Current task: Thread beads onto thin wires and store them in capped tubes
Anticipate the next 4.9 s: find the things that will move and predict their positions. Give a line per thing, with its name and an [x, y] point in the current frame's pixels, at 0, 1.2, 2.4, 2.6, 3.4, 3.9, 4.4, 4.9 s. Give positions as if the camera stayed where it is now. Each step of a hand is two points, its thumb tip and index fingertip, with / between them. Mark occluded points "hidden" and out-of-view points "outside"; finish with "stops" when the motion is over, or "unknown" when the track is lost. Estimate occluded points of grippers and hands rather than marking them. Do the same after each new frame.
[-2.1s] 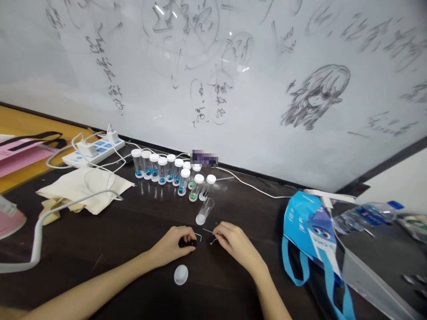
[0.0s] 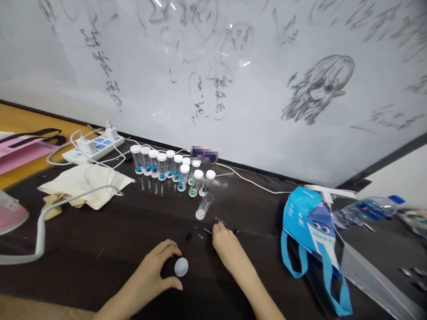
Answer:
thin metal wire with dangling green bead: [209, 231] [187, 266] [186, 267] [186, 267] hidden hidden hidden hidden
left hand: [181, 280]/[182, 259] [184, 269]/[190, 255] [184, 273]/[191, 256] stops
right hand: [219, 233]/[213, 235] [196, 270]/[188, 272] [197, 268]/[187, 271] [199, 268]/[188, 270] [197, 270]/[187, 272] [196, 274]/[186, 275] [200, 272]/[189, 274] [197, 275]/[187, 274]

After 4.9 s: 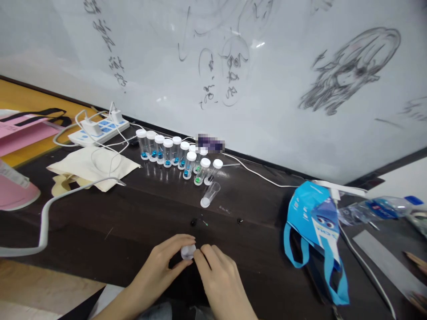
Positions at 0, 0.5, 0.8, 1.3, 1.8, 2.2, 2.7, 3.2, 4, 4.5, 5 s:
white plastic tube cap: [188, 252] [188, 251] [188, 251] [188, 251] [188, 252] [189, 252] [189, 253] [189, 253] [189, 253] [184, 247] [178, 242]
thin metal wire with dangling green bead: hidden hidden hidden hidden hidden hidden hidden hidden hidden [195, 253] [213, 241]
left hand: [190, 257]/[196, 242] [189, 257]/[197, 242] [189, 257]/[197, 242] [190, 257]/[196, 242] [189, 258]/[196, 243] [190, 257]/[196, 242] [189, 258]/[196, 243] [191, 258]/[197, 243] [191, 258]/[197, 243] [184, 253]/[189, 238] [188, 232]/[192, 217]
right hand: [203, 259]/[193, 258] [206, 259]/[196, 259] [207, 259]/[196, 260] [205, 259]/[196, 260] [206, 261]/[196, 261] [204, 261]/[195, 261] [206, 259]/[196, 259] [211, 258]/[197, 260] [206, 260]/[196, 261] [202, 252]/[200, 263] [216, 242]/[215, 250]

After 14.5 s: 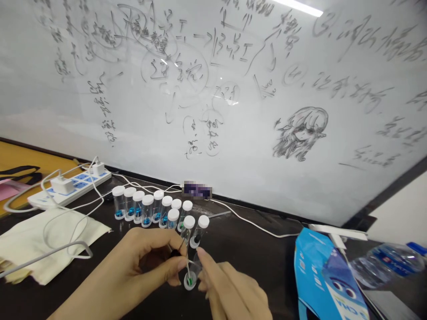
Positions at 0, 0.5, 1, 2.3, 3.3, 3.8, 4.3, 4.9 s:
white plastic tube cap: hidden hidden hidden hidden outside [181, 311] [186, 300] [186, 300]
thin metal wire with dangling green bead: [193, 262] [195, 258] [200, 258] [157, 196] [137, 259] [142, 265] [146, 277] [145, 301]
large black bead: [176, 255] [178, 253] [183, 251] [162, 228] [157, 268] [160, 273] [161, 288] [161, 310]
small black bead: hidden hidden hidden hidden hidden hidden [171, 317] [179, 306]
left hand: [192, 256]/[189, 275] [190, 253]/[187, 269] [195, 256]/[191, 261] [172, 234]/[172, 225] [164, 274]/[162, 270] [165, 281]/[165, 272] [167, 299]/[165, 287] outside/[161, 312]

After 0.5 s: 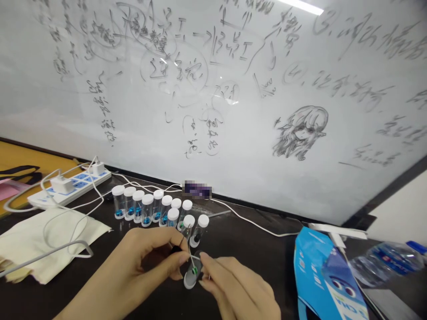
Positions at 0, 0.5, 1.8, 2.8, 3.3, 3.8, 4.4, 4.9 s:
white plastic tube cap: hidden hidden hidden outside [181, 309] [186, 298] stops
thin metal wire with dangling green bead: [195, 257] [200, 257] [157, 195] [137, 258] [142, 264] [146, 276] [145, 300] [141, 308]
large black bead: [177, 252] [183, 250] [162, 227] [157, 267] [160, 271] [161, 286] [161, 309] [158, 314]
small black bead: hidden hidden hidden hidden hidden [171, 315] [179, 304] [179, 309]
left hand: [190, 252]/[186, 268] [194, 254]/[191, 260] [171, 233]/[172, 224] [164, 273]/[162, 269] [165, 279]/[165, 271] [166, 297]/[165, 286] outside/[161, 310] outside/[159, 313]
right hand: [210, 271]/[201, 260] [216, 267]/[209, 264] [241, 243]/[238, 237] outside [182, 319]/[181, 297] outside/[159, 319] [184, 311]/[176, 289] [180, 314]/[173, 300]

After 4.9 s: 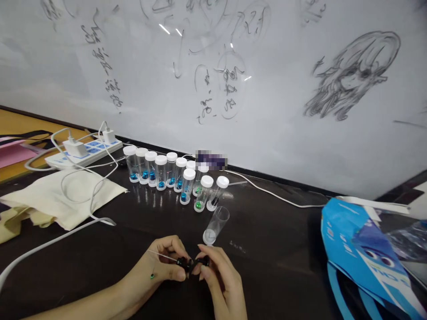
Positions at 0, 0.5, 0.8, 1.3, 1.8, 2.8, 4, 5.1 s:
thin metal wire with dangling green bead: [164, 256] [164, 257] [164, 256] [166, 254] [165, 260] [165, 255] [162, 247] [164, 250]
large black bead: [183, 263] [183, 265] [183, 264] [182, 263] [183, 266] [183, 265] [181, 253] [182, 258]
small black bead: [204, 260] [194, 271] [193, 270] [192, 271] [195, 271] [192, 271] [192, 256] [193, 264]
left hand: [190, 277]/[183, 262] [189, 281]/[182, 266] [189, 279]/[184, 265] [188, 280]/[184, 266] [189, 286]/[182, 267] [191, 280]/[183, 267] [188, 263]/[181, 253] [189, 271]/[182, 259]
right hand: [205, 265]/[197, 252] [199, 275]/[194, 269] [198, 276]/[194, 274] [198, 279]/[192, 273] [195, 278]/[194, 264] [195, 272]/[191, 286] [210, 263]/[194, 251] [214, 264]/[194, 269]

